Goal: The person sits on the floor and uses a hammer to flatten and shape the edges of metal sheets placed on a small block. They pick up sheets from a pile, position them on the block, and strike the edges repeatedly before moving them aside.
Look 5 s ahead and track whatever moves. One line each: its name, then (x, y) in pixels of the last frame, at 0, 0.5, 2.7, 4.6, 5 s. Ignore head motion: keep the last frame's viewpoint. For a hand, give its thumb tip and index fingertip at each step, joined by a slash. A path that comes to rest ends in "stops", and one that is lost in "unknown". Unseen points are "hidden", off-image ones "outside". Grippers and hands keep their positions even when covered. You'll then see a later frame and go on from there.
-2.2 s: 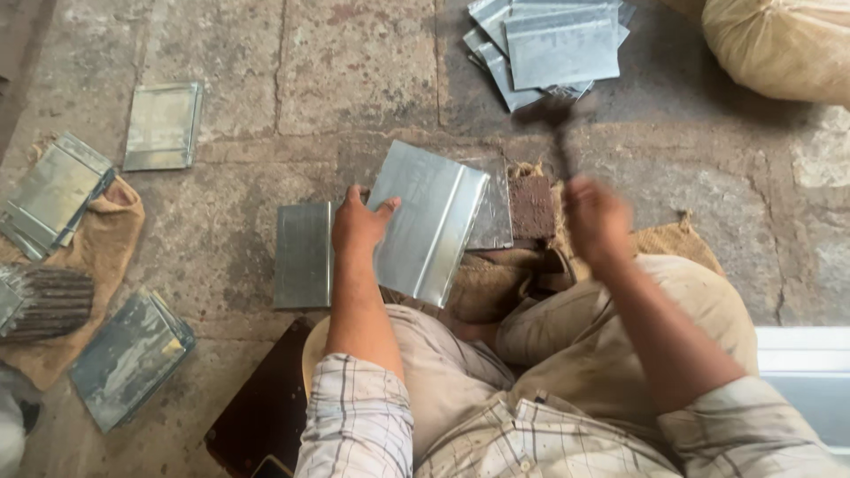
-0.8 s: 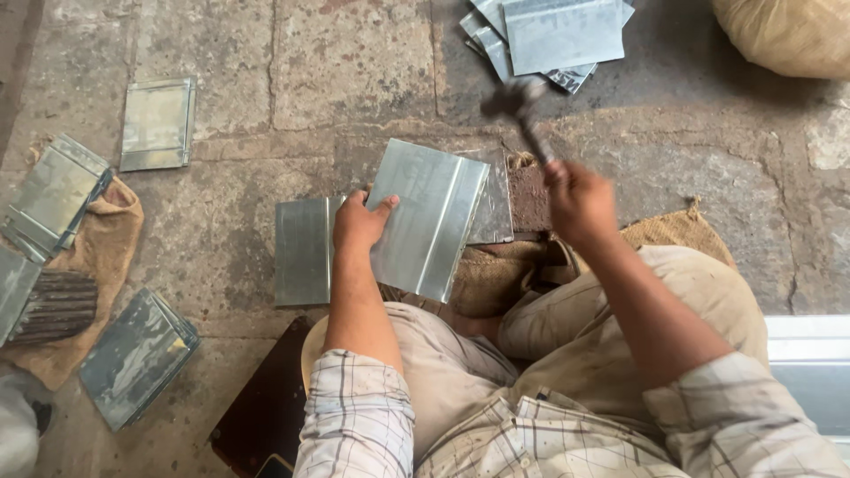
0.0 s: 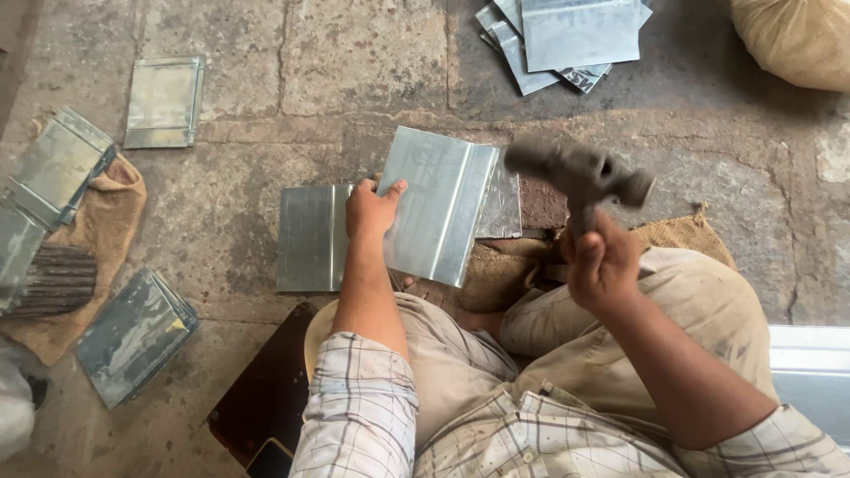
hammer: (582, 199) (564, 209) (560, 203) (512, 210) (736, 150)
ridged metal sheet with black mark on one side: (436, 206) (430, 197) (409, 162) (415, 160) (419, 162)
left hand: (404, 185)/(382, 193) (398, 179)/(378, 192) (392, 173)/(366, 185) stops
right hand: (574, 236)/(567, 246) (558, 234)/(559, 242) (548, 235)/(546, 232) (525, 230)/(524, 220) (658, 180)/(662, 165)

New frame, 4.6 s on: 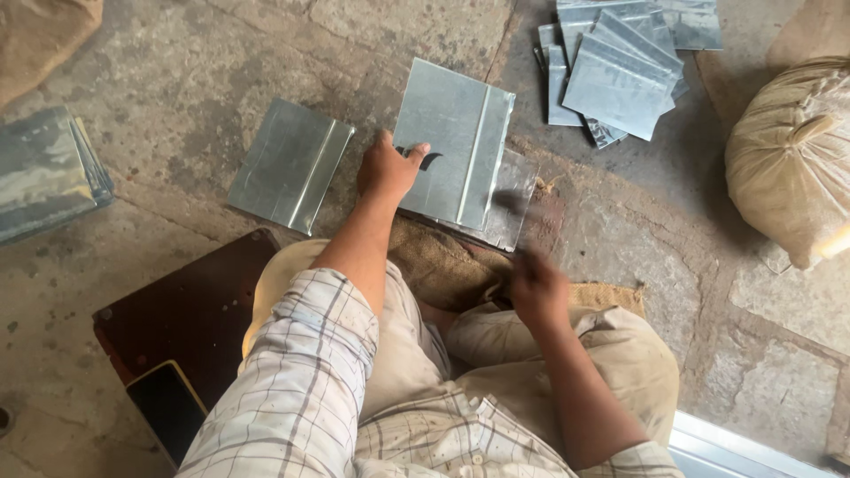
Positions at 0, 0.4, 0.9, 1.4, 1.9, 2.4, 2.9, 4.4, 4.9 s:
hammer: (529, 232) (793, 274) (699, 182) (556, 215) (538, 232) (778, 308) (827, 239) (561, 226) (783, 306)
ridged metal sheet with black mark on one side: (453, 143) (456, 148) (458, 155) (461, 157) (462, 159) (463, 161) (466, 167) (465, 171) (465, 174)
left hand: (427, 147)/(388, 137) (430, 150)/(392, 138) (434, 153)/(392, 136) (436, 153)/(395, 136) (437, 154)/(396, 136) (439, 157)/(400, 142) (442, 162)/(403, 145) (443, 162)/(402, 142) (443, 168)/(402, 156)
right hand: (532, 255)/(536, 246) (713, 270)/(722, 258) (658, 242)/(689, 215) (554, 250)/(567, 233) (536, 256)/(542, 245) (680, 275)/(677, 265) (723, 254)/(743, 243) (552, 254)/(559, 245) (671, 259)/(668, 260)

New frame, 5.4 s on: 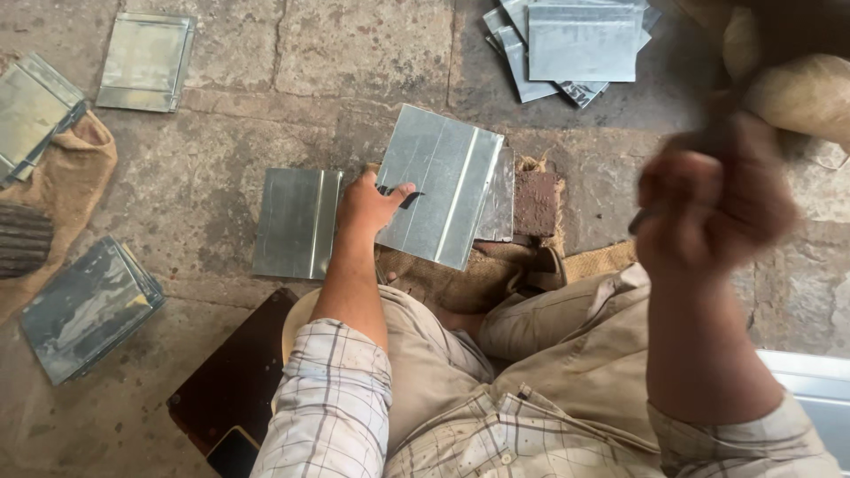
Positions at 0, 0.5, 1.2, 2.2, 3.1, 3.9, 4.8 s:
hammer: (730, 106) (548, 148) (580, 126) (544, 198) (569, 119) (765, 108) (573, 165)
ridged metal sheet with black mark on one side: (437, 186) (438, 192) (440, 192) (435, 200) stops
right hand: (679, 172)/(687, 130) (572, 193)/(577, 173) (602, 190)/(604, 166) (544, 221)/(537, 202) (588, 168)/(579, 174) (715, 160)/(686, 161) (566, 181)/(569, 161)

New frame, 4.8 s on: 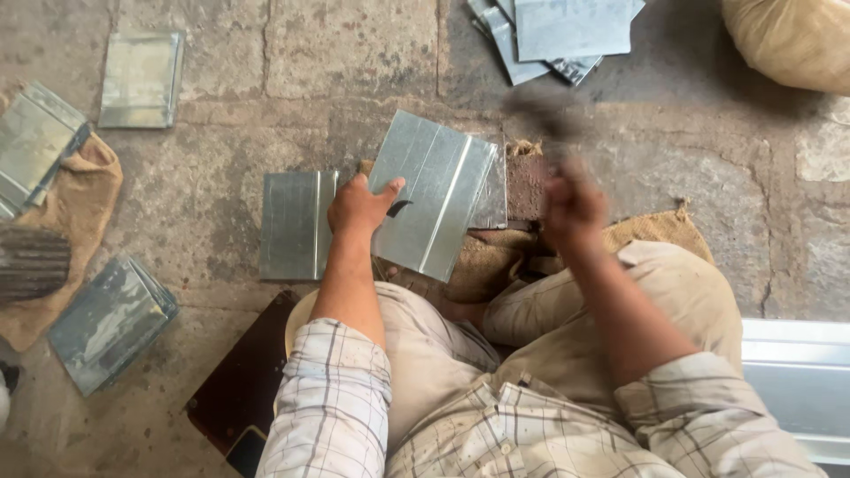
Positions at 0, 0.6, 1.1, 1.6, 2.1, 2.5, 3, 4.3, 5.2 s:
hammer: (555, 146) (568, 122) (522, 148) (513, 177) (524, 165) (513, 172) (504, 196) (512, 179) (612, 26)
ridged metal sheet with black mark on one side: (428, 195) (428, 195) (427, 195) (430, 189) (429, 184) (424, 176) (418, 171) (440, 214) (443, 211)
left hand: (403, 184)/(369, 193) (405, 183)/(370, 189) (404, 183)/(369, 186) (403, 175)/(374, 186) (398, 171)/(368, 180) (389, 169)/(371, 187) (381, 165)/(368, 179) (407, 190)/(383, 189) (408, 188)/(383, 186)
right hand: (550, 163)/(551, 143) (570, 156)/(561, 133) (533, 172)/(539, 164) (529, 198)/(536, 186) (534, 204)/(543, 194) (527, 207)/(535, 191) (519, 219)/(527, 205) (552, 199)/(542, 187) (630, 103)/(624, 116)

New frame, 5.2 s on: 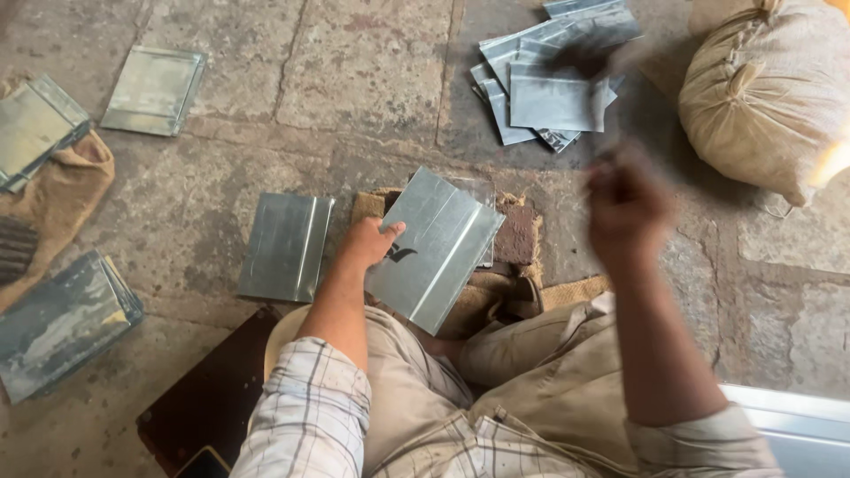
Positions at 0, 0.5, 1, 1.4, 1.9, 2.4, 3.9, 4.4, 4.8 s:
hammer: (598, 106) (511, 209) (628, 221) (760, 99) (538, 177) (502, 233) (508, 191) (522, 230) (674, 124)
ridged metal sheet with black mark on one side: (433, 250) (432, 249) (433, 249) (434, 249) (436, 246) (436, 242) (438, 224) (436, 215) (429, 210)
left hand: (404, 223)/(379, 220) (403, 225)/(378, 223) (402, 225)/(379, 224) (404, 222)/(383, 224) (405, 219)/(385, 222) (403, 214)/(382, 216) (408, 210)/(386, 217) (401, 209)/(382, 217) (397, 205)/(382, 217)
right hand: (610, 169)/(604, 179) (526, 239)/(524, 236) (571, 233)/(569, 222) (690, 166)/(680, 174) (549, 214)/(554, 216) (522, 247)/(525, 247) (525, 234)/(532, 231) (526, 248)/(524, 240) (643, 165)/(662, 144)

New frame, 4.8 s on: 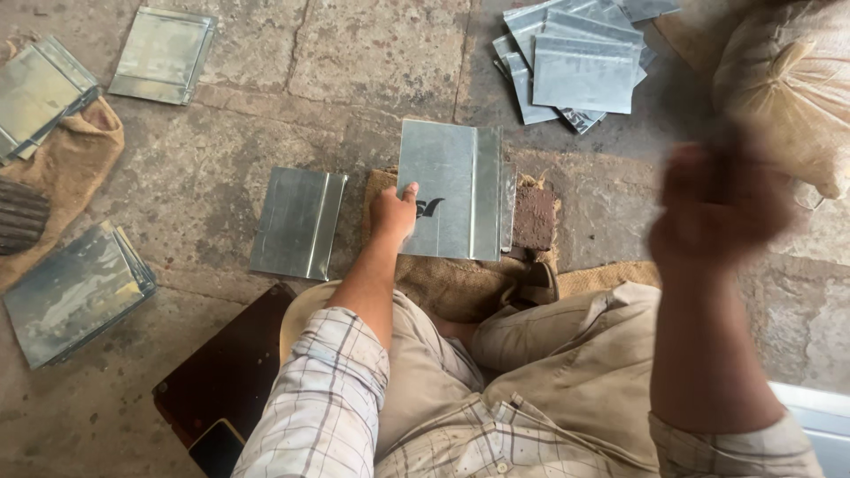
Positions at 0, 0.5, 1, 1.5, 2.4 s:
hammer: (737, 106) (553, 169) (517, 217) (789, 223) (496, 238)
ridged metal sheet with black mark on one side: (449, 190) (451, 187) (448, 181) (443, 178) (439, 175)
right hand: (696, 151)/(721, 129) (560, 217)/(567, 220) (523, 249)/(523, 245) (712, 233)/(709, 223) (521, 270)/(519, 255)

